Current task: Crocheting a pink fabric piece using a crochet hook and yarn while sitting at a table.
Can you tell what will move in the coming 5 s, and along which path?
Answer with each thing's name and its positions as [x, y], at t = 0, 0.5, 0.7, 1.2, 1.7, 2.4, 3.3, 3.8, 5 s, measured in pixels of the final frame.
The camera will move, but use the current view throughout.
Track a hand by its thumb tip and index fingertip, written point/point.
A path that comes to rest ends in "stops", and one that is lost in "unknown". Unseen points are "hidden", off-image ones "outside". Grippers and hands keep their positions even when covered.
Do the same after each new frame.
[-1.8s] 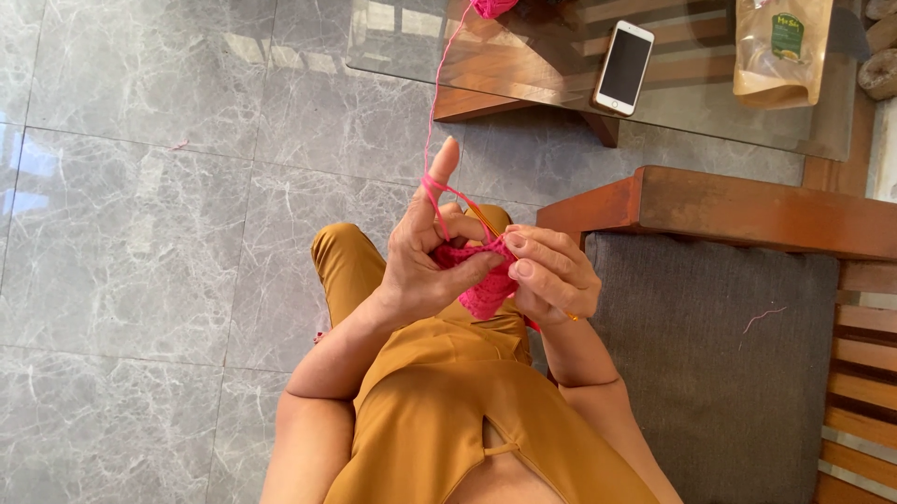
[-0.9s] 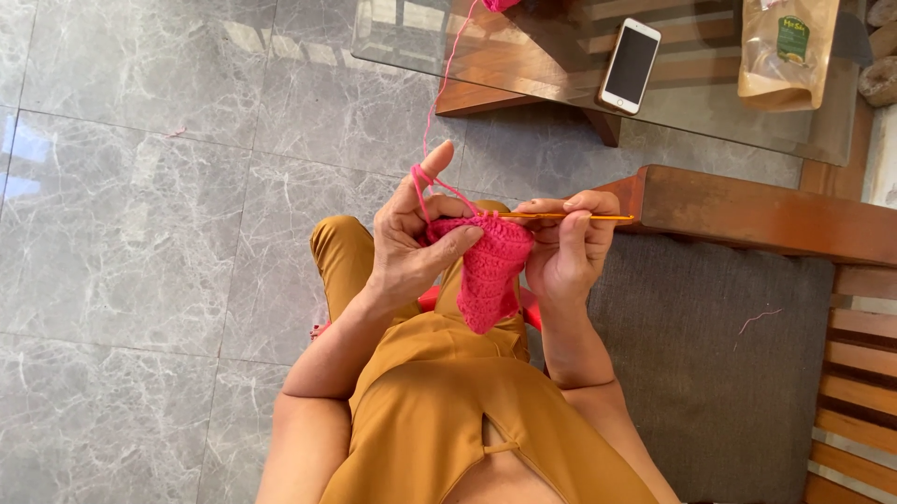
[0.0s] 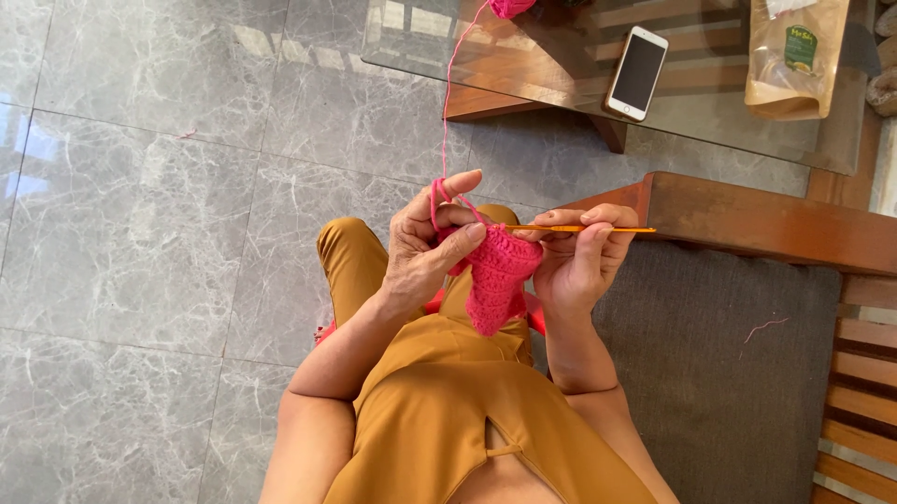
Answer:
pink crocheted fabric piece: [496, 272] [499, 272] [499, 274] [502, 275] [509, 273] [505, 283] stops
orange metal crochet hook: [575, 228] [582, 228] [588, 232] [596, 248] [598, 271] [577, 243] [569, 226] [586, 244] [569, 235]
left hand: [481, 230]/[472, 175] [492, 245]/[482, 192] [493, 248]/[483, 197] [501, 254]/[490, 206] [505, 251]/[492, 208] [492, 232]/[481, 202] [509, 243]/[493, 204] [507, 248]/[490, 205] [506, 252]/[507, 208]
right hand: [612, 229]/[594, 223] [619, 220]/[602, 219] [625, 226]/[608, 225] [630, 249]/[611, 244] [623, 286]/[611, 271] [609, 247]/[595, 242] [604, 226]/[592, 220] [616, 242]/[603, 235] [600, 229]/[584, 224]

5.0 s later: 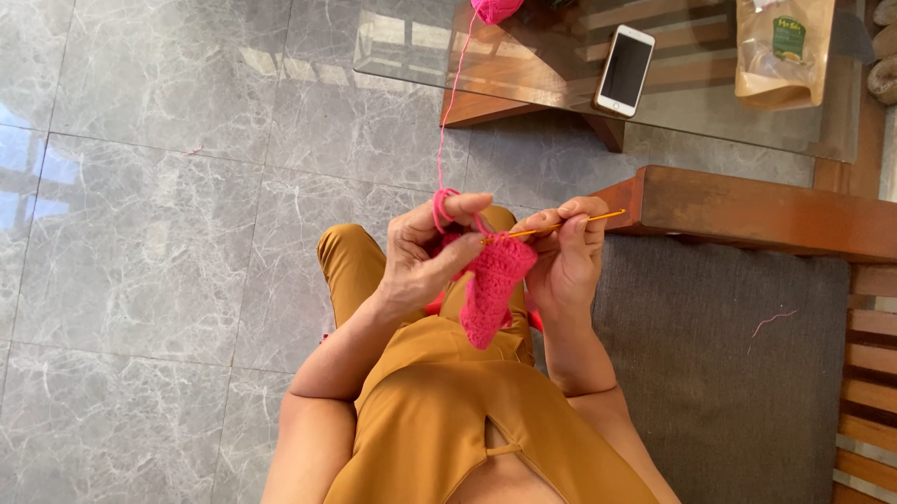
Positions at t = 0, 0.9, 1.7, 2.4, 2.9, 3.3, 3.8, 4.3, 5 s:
orange metal crochet hook: [556, 227] [538, 227] [528, 252] [538, 242] [537, 257] [530, 248] [530, 248] [560, 262] [544, 263]
left hand: [490, 243]/[489, 200] [502, 269]/[498, 188] [500, 264]/[402, 132] [496, 274]/[468, 153] [507, 246]/[474, 150] [499, 242]/[451, 150] [490, 245]/[463, 150] [480, 248]/[452, 158] [486, 242]/[429, 158]
right hand: [586, 219]/[571, 216] [569, 224]/[553, 217] [537, 262]/[533, 261] [546, 248]/[549, 240] [531, 269]/[533, 268] [532, 256]/[527, 251] [540, 263]/[532, 252] [561, 274]/[553, 264] [553, 281]/[544, 273]

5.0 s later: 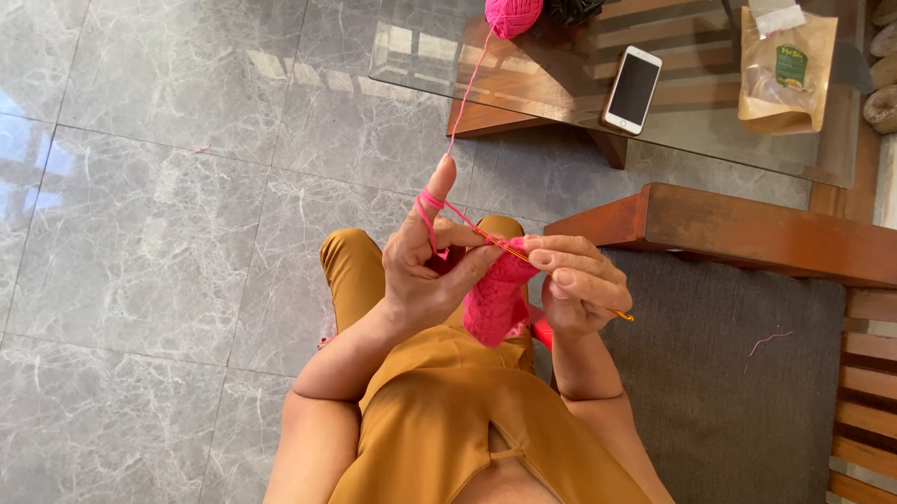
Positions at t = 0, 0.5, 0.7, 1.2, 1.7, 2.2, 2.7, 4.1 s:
pink crocheted fabric piece: [496, 293] [499, 304] [501, 295] [505, 303] [498, 290] [480, 301] [477, 296] [498, 295]
orange metal crochet hook: [552, 273] [528, 263] [530, 265] [534, 261] [530, 267] [566, 278] [584, 288] [574, 309]
left hand: [496, 250]/[446, 166] [498, 255]/[433, 184] [499, 248]/[430, 166] [516, 263]/[469, 172] [505, 262]/[466, 160] [490, 269]/[459, 163] [492, 268]/[492, 190] [494, 259]/[481, 216]
right hand: [561, 290]/[552, 283] [530, 282]/[529, 273] [534, 287]/[532, 278] [546, 283]/[540, 269] [533, 289]/[530, 282] [573, 294]/[564, 288] [595, 305]/[585, 300] [567, 326]/[568, 326]

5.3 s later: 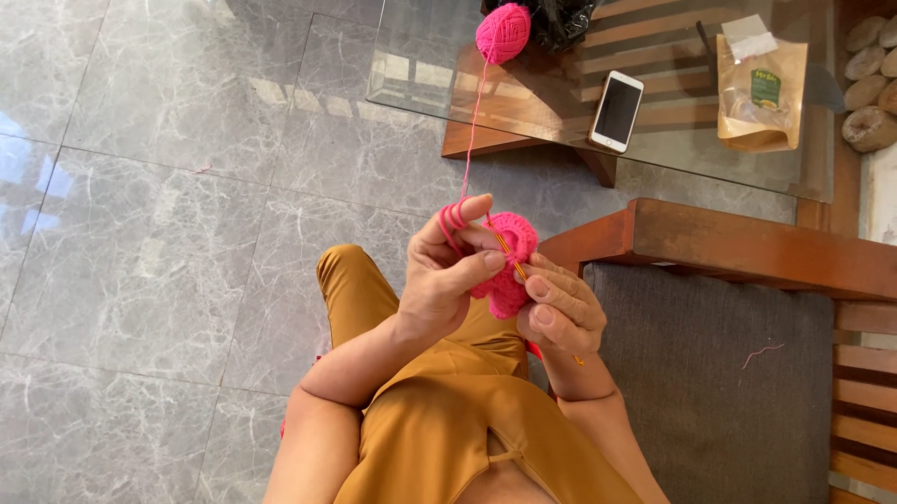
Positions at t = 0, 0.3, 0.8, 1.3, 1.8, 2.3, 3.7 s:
pink crocheted fabric piece: [509, 266] [506, 277] [487, 293] [481, 314] [467, 338] [463, 328] [521, 271]
orange metal crochet hook: [535, 293] [557, 282] [580, 298] [573, 316] [591, 284] [581, 276] [577, 228]
left hand: [501, 258]/[482, 200] [489, 260]/[474, 192] [484, 269]/[477, 211] [477, 262]/[469, 223] [474, 281]/[464, 258] [488, 291]/[482, 270] [503, 234]/[471, 144]
right hand: [535, 312]/[534, 317] [573, 304]/[568, 294] [587, 317]/[581, 313] [565, 340]/[558, 339] [589, 295]/[574, 292] [585, 286]/[559, 289] [602, 219]/[585, 227]

